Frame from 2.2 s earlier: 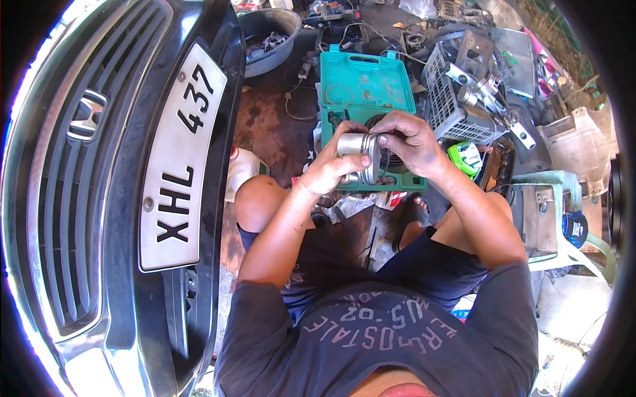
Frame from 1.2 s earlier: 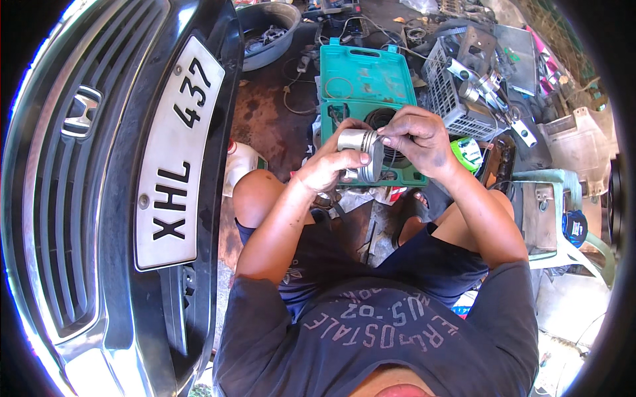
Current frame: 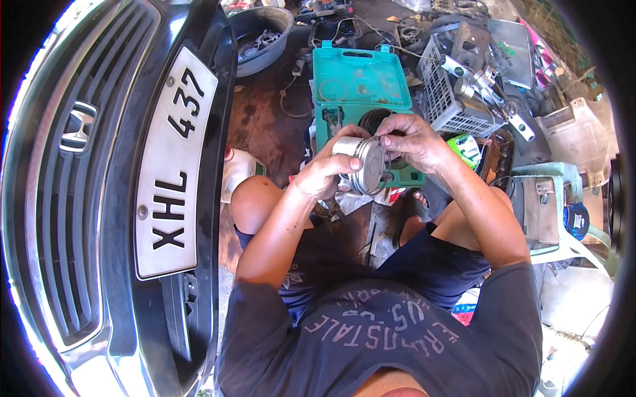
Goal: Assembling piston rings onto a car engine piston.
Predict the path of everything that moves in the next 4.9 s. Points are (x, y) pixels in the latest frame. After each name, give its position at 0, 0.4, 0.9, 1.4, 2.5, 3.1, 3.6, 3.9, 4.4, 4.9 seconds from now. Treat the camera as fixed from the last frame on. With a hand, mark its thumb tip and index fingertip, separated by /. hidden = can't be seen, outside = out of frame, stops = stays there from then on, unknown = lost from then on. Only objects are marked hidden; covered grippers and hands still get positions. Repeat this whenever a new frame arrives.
silver engine piston with connecting rod: (359, 163) (360, 162) (358, 158) (360, 168) (361, 163) (363, 159) (333, 149) (306, 125) (310, 130) (323, 140)
thin metal piston ring: (332, 91) (332, 91) (332, 91) (332, 91) (332, 91) (332, 91) (332, 91) (332, 91) (347, 96) (365, 103)
left hand: (355, 163)/(370, 138) (343, 147)/(370, 138) (352, 144)/(371, 135) (362, 173)/(370, 140) (374, 194)/(367, 139) (378, 188)/(365, 131) (340, 181)/(340, 115) (303, 134)/(311, 109) (292, 132)/(320, 105) (297, 134)/(333, 99)
right hand: (384, 140)/(378, 136) (388, 143)/(375, 135) (380, 141)/(371, 129) (383, 142)/(378, 140) (385, 153)/(378, 145) (373, 192)/(370, 134) (382, 106)/(373, 92) (358, 94)/(348, 93) (353, 89)/(351, 86) (380, 87)/(374, 82)

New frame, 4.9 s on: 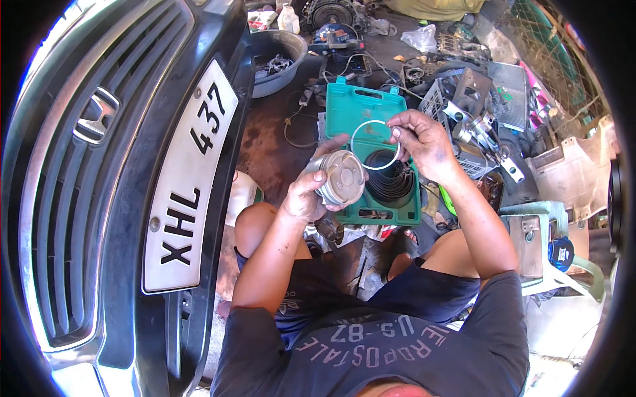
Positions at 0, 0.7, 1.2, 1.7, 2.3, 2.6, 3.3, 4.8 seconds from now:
silver engine piston with connecting rod: (339, 178) (356, 182) (366, 190) (367, 192) (365, 186) (364, 187) (362, 182) (349, 164)
thin metal piston ring: (376, 145) (379, 155) (384, 163) (383, 166) (383, 162) (384, 165) (388, 149) (365, 167)
left hand: (320, 170)/(349, 139) (343, 170)/(370, 166) (366, 180)/(383, 183) (373, 187)/(374, 174) (358, 171)/(378, 175) (360, 172)/(379, 173) (359, 166)/(368, 159) (367, 178)/(346, 147)
right hand: (393, 132)/(388, 127) (396, 143)/(388, 137) (394, 151)/(390, 141) (382, 151)/(392, 147) (398, 154)/(390, 144) (403, 161)/(395, 156) (394, 184)/(387, 172) (376, 187)/(375, 177)

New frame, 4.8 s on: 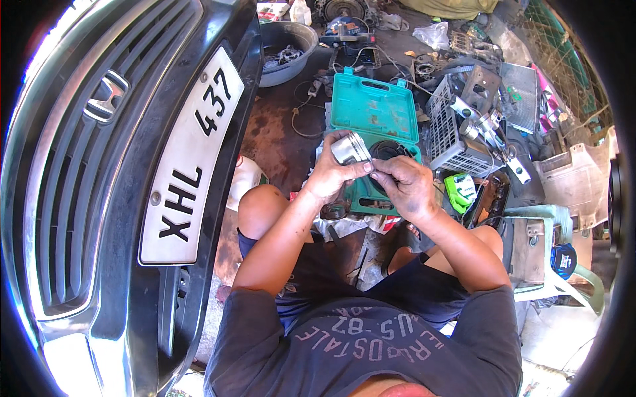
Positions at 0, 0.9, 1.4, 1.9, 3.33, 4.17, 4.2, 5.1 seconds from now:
silver engine piston with connecting rod: (351, 152) (358, 165) (357, 175) (355, 182) (354, 174) (346, 155) stops
thin metal piston ring: (367, 155) (373, 166) (369, 176) (361, 182) (367, 177) (358, 157) (359, 156) (363, 153)
left hand: (368, 166)/(349, 135) (368, 174)/(364, 147) (355, 179)/(368, 158) (345, 178)/(367, 162) (364, 179)/(368, 157) (355, 146)/(363, 145) (355, 145)/(363, 146) (364, 166)/(354, 129)
right hand: (376, 175)/(376, 164) (384, 155)/(378, 140) (378, 155)/(378, 151) (374, 160)/(373, 160) (372, 206)/(370, 151) (365, 179)/(369, 166) (366, 177)/(370, 167) (377, 177)/(375, 167)

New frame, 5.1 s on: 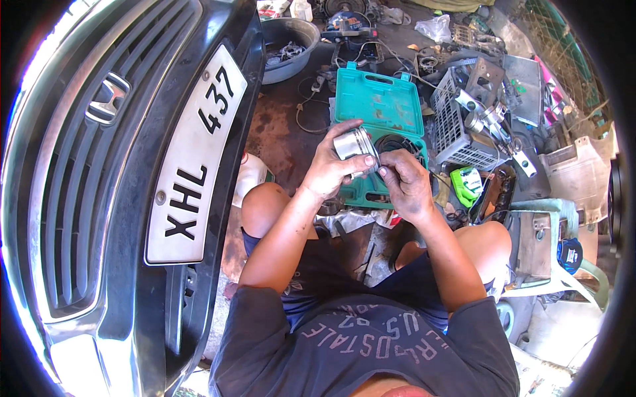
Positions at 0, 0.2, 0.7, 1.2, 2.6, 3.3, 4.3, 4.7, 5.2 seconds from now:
silver engine piston with connecting rod: (356, 150) (357, 150) (359, 152) (360, 150) (353, 148) (359, 160) (372, 198) (372, 212) (363, 178)
thin metal piston ring: (369, 148) (370, 148) (372, 148) (372, 147) (365, 145) (372, 160) (380, 202) (378, 218) (370, 177)
left hand: (370, 161)/(359, 123) (372, 167)/(361, 125) (379, 172)/(363, 129) (378, 158)/(362, 131) (353, 136)/(356, 126) (364, 167)/(370, 134) (369, 197)/(391, 173) (366, 212)/(395, 192) (358, 171)/(377, 159)
right hand: (383, 171)/(381, 161) (385, 171)/(382, 161) (384, 169)/(387, 159) (385, 164)/(389, 160) (374, 169)/(376, 161) (377, 194)/(378, 145) (393, 183)/(392, 175) (390, 195)/(391, 192) (388, 186)/(390, 167)

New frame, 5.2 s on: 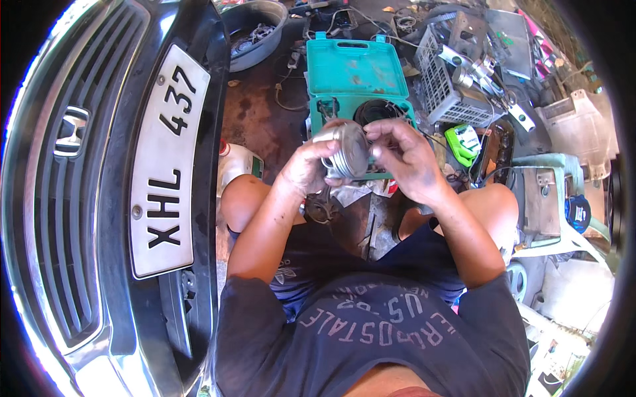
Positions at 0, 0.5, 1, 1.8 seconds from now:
left hand: (335, 145)/(358, 129) (333, 125)/(360, 124) (350, 137)/(358, 125) (360, 163)/(359, 123)
right hand: (372, 157)/(371, 135) (369, 165)/(362, 115) (372, 174)/(362, 121) (375, 186)/(365, 129)

